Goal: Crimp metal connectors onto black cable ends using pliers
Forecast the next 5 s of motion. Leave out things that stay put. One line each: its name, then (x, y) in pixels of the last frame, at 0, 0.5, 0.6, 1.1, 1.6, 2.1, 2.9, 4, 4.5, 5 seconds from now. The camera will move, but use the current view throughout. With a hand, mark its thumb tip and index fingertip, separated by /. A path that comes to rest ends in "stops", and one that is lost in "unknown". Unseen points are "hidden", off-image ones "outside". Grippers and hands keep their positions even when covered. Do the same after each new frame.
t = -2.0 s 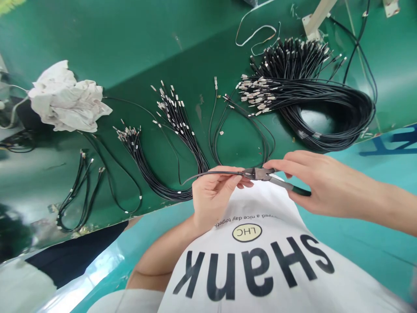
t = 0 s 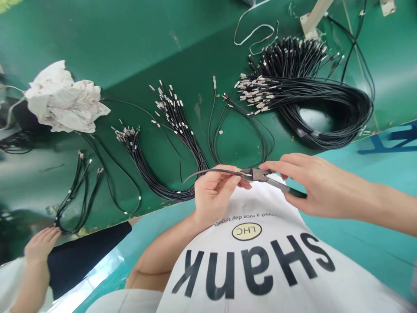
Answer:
metal pliers with dark handles: (268, 179) (268, 178) (267, 178) (267, 177) (267, 176) (269, 176) (272, 170) (269, 178) stops
black cable with metal connector: (216, 170) (217, 171) (217, 170) (217, 168) (217, 168) (219, 168) (210, 164) (214, 172) stops
left hand: (239, 178)/(241, 173) (240, 178)/(243, 174) (240, 178)/(242, 174) (239, 176)/(241, 172) (241, 175)/(240, 173) (240, 177)/(243, 175) (227, 168)/(236, 170) (236, 176)/(236, 170) (240, 177)/(240, 173) (240, 178)/(237, 172)
right hand: (286, 187)/(262, 168) (286, 182)/(261, 166) (286, 182)/(262, 165) (284, 180)/(264, 165) (288, 174)/(267, 162) (288, 175)/(267, 166) (284, 174)/(264, 159) (287, 184)/(264, 168) unknown

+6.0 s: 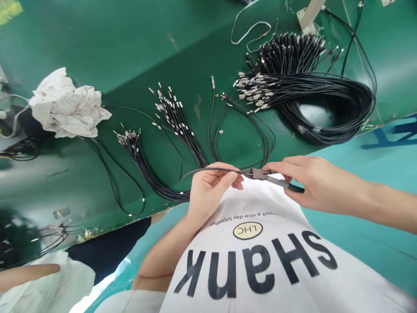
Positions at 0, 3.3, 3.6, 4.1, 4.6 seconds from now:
left hand: (237, 173)/(239, 172) (238, 177)/(241, 174) (238, 177)/(240, 174) (240, 177)/(239, 175) (240, 181)/(239, 178)
right hand: (286, 185)/(264, 170) (287, 188)/(266, 182) (284, 194)/(262, 187) (280, 189)/(262, 177) unknown

